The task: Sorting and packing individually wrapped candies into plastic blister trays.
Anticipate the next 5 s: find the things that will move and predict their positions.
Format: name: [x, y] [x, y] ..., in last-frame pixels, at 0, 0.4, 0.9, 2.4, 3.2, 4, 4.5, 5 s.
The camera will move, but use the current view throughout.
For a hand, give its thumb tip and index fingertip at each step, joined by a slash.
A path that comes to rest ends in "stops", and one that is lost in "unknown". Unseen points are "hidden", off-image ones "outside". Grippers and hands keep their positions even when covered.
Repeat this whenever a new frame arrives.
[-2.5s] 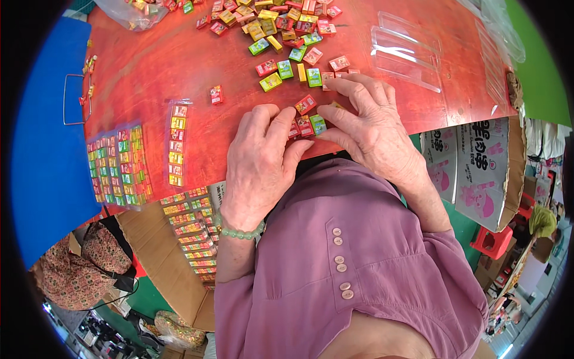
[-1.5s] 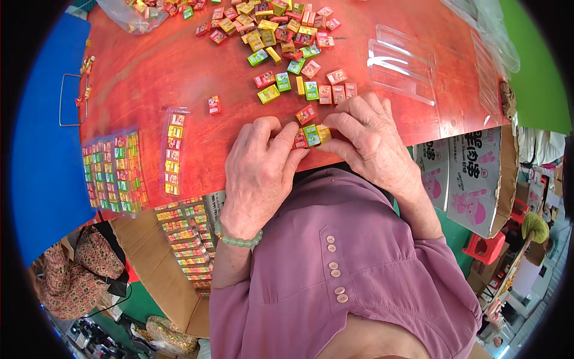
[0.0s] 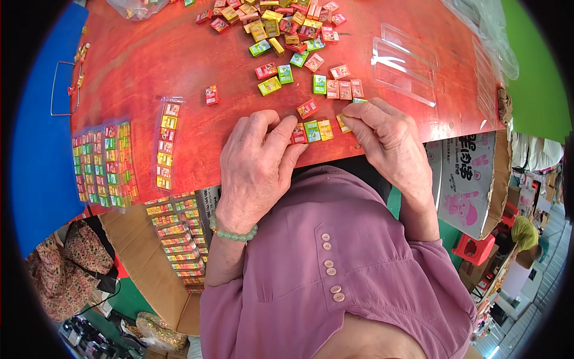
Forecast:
clear plastic blister tray: [404, 86] [404, 86] [404, 86] [404, 86] [404, 86] [404, 86] [401, 83] [410, 117]
red candy box: [299, 134] [300, 133] [300, 133] [296, 133] [378, 92] [393, 81] [387, 80] hidden
red candy box: hidden hidden [289, 138] [284, 137] hidden [385, 78] [377, 77] hidden
green candy box: [312, 131] [312, 131] [312, 131] [310, 131] [391, 96] [404, 84] [398, 83] hidden
yellow candy box: [326, 129] [326, 129] [326, 129] [323, 129] [399, 99] [411, 86] [406, 86] hidden
green candy box: [319, 84] [319, 85] [341, 123] [336, 129] hidden [431, 91] [425, 88] hidden
yellow candy box: [343, 123] [347, 122] [352, 121] hidden hidden hidden [423, 91] hidden
green candy box: [360, 101] hidden hidden [338, 113] stops
left hand: [297, 145]/[290, 119] [299, 145]/[291, 119] [300, 146]/[290, 117] [285, 151]/[285, 119] [367, 100]/[372, 81] [380, 94]/[388, 70] [371, 108]/[379, 78] [394, 127]/[397, 103]
right hand: [351, 119]/[349, 110] [325, 89]/[320, 70] [347, 134]/[339, 109] [327, 145]/[320, 113] [389, 111]/[396, 87] [405, 100]/[415, 79] [405, 114]/[415, 98] [415, 135]/[419, 125]

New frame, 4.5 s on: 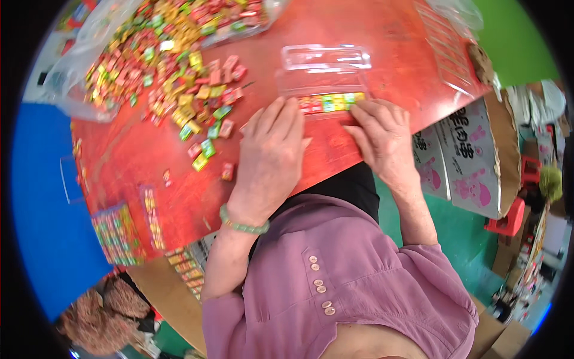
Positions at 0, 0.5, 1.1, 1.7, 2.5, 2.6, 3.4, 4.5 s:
clear plastic blister tray: [325, 104] [349, 135] [158, 201] [152, 202] [151, 213] stops
red candy box: [228, 171] [228, 171] [228, 171] [228, 171] [228, 171] [228, 171] [228, 171] [253, 179]
red candy box: [167, 178] [167, 178] [167, 178] [167, 178] hidden hidden [227, 176] hidden
green candy box: [232, 180] [232, 180] [232, 180] [232, 180] [232, 180] [232, 180] [232, 180] [249, 182]
pink candy box: [272, 132] [272, 132] [272, 132] [272, 132] [269, 159] [271, 159] [273, 167] [282, 167]
left hand: [306, 140]/[302, 109] [335, 150]/[331, 125] [171, 217]/[150, 209] [169, 215]/[145, 210] [230, 191]/[217, 160] [230, 191]/[217, 161] [240, 180]/[226, 159] [248, 181]/[252, 168]
right hand: [351, 129]/[357, 108] [371, 146]/[370, 135] [338, 165]/[338, 154] [313, 177]/[310, 164] [274, 169]/[262, 149] [275, 167]/[264, 149] [277, 179]/[269, 154] [285, 177]/[275, 158]

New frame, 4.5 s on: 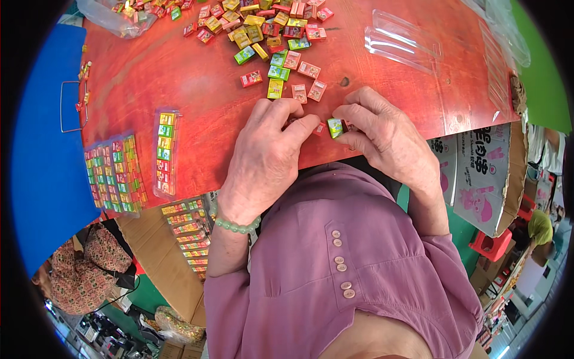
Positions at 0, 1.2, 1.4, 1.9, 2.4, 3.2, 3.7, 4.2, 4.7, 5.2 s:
red candy box: [319, 128] [318, 132] [319, 129] [319, 130] [352, 97] [335, 96] [337, 117] [343, 119] [414, 52] [411, 55]
red candy box: hidden [306, 130] [309, 128] [309, 128] [339, 95] [323, 98] [324, 119] [335, 118] [405, 50] [402, 51]
green candy box: [335, 127] hidden hidden hidden hidden hidden hidden hidden [423, 57] [420, 58]
pink candy box: [299, 93] [299, 93] [299, 93] [299, 93] [299, 93] [296, 98] [300, 121] [331, 114] hidden hidden
pink candy box: [317, 91] [317, 91] [317, 91] [317, 91] [317, 91] [310, 95] [313, 117] [343, 112] [413, 43] [411, 44]
pink candy box: [348, 125] hidden hidden hidden hidden hidden hidden hidden hidden [428, 65]
yellow candy box: [275, 89] [275, 89] [275, 89] [275, 89] [277, 92] [280, 106] [288, 132] hidden hidden hidden
left hand: [298, 132]/[310, 118] [299, 143]/[304, 110] [297, 141]/[306, 113] [296, 139]/[308, 102] [278, 114]/[272, 83] [288, 113]/[285, 90] [299, 137]/[303, 102] [314, 127]/[316, 104] [387, 50]/[388, 37] [382, 55]/[387, 34]
right hand: [342, 137]/[338, 113] [322, 149]/[316, 114] [319, 147]/[317, 113] [318, 145]/[317, 113] [345, 112]/[347, 85] [335, 108]/[325, 80] [338, 132]/[328, 101] [344, 131]/[343, 106] [406, 63]/[409, 42] [409, 68]/[414, 40]

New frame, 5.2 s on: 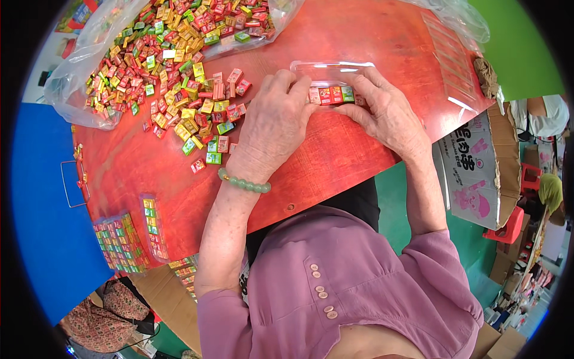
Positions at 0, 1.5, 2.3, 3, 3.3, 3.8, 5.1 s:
clear plastic blister tray: [330, 95] [313, 135] [159, 218] [152, 206] [143, 212] [143, 237] [143, 237]
red candy box: [336, 94] [337, 130] hidden hidden hidden hidden hidden
red candy box: [326, 95] [327, 131] hidden hidden hidden hidden hidden
green candy box: [347, 93] [346, 129] hidden hidden hidden hidden hidden
pink candy box: [315, 96] [312, 137] hidden hidden hidden hidden hidden
pink candy box: [237, 150] [237, 150] [237, 150] [237, 150] [237, 150] hidden [291, 150]
red candy box: [197, 165] [197, 165] [197, 165] [197, 165] [197, 165] [202, 165] [216, 188]
left hand: [309, 105]/[309, 81] [316, 175]/[299, 133] [172, 236]/[150, 226] [167, 217]/[147, 200] [158, 221]/[138, 207] [205, 184]/[191, 156] [228, 186]/[212, 176]
right hand: [340, 107]/[338, 76] [349, 162]/[353, 124] [282, 221]/[261, 188] [271, 202]/[260, 175] [264, 175]/[254, 151] [240, 161]/[225, 135] [291, 158]/[291, 135]

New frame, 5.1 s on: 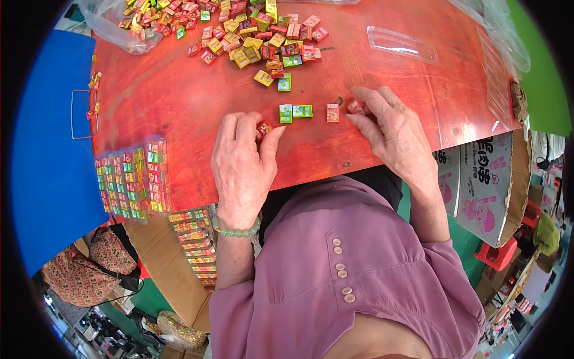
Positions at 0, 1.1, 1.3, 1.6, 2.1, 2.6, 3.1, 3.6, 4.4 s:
pink candy box: [356, 108] hidden hidden hidden [330, 102] [330, 102] [330, 102] hidden hidden
pink candy box: [333, 112] [320, 104] [312, 96] [327, 118] [318, 103] [318, 103] [318, 103] hidden hidden
green candy box: [285, 113] [288, 114] [282, 120] [268, 122] [281, 124] [282, 123] [264, 104] [262, 87] hidden
green candy box: [302, 111] [302, 111] [302, 111] [302, 111] [302, 111] [326, 96] [345, 99] hidden hidden
green candy box: [284, 83] [284, 83] [284, 83] [284, 83] [284, 83] [284, 83] [284, 83] [284, 83] [290, 109]
yellow candy box: [263, 78] [263, 78] [263, 78] [263, 78] [263, 78] [263, 78] [263, 78] [263, 79] [273, 116]
left hand: [273, 133]/[259, 117] [285, 128]/[281, 104] [280, 133]/[275, 111] [267, 135]/[260, 114] [280, 137]/[271, 114] [281, 134]/[272, 113] [264, 115]/[255, 99] [269, 93]/[258, 69] [274, 125]/[270, 105]
right hand: [351, 117]/[356, 94] [323, 110]/[313, 91] [316, 103]/[304, 86] [330, 124]/[320, 108] [321, 127]/[304, 94] [331, 111]/[322, 85] [333, 119]/[327, 80] [292, 106]/[291, 71] [304, 115]/[295, 93]

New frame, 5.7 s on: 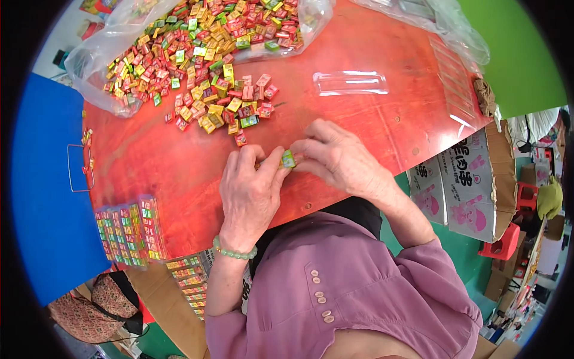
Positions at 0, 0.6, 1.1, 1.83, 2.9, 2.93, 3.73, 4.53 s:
clear plastic blister tray: [350, 83] [350, 83] [349, 83] [348, 83] [337, 79] [337, 80] [356, 101] [252, 184]
pink candy box: hidden [356, 81] [358, 83] [364, 90] hidden hidden hidden hidden
green candy box: [288, 160] [349, 80] [351, 81] [356, 85] [338, 78] [338, 79] [354, 101] hidden
yellow candy box: [281, 162] [316, 114] [340, 82] [346, 81] hidden hidden hidden hidden
left hand: [280, 170]/[277, 149] [343, 88]/[337, 80] [339, 94]/[330, 72] [335, 103]/[331, 70] [330, 100]/[328, 70] [331, 99]/[327, 70] [342, 110]/[335, 93] [263, 203]/[238, 177]
right hand: [301, 166]/[296, 149] [355, 91]/[353, 75] [358, 92]/[362, 72] [359, 113]/[366, 76] [337, 104]/[338, 74] [337, 104]/[338, 74] [374, 115]/[369, 96] [288, 190]/[265, 172]

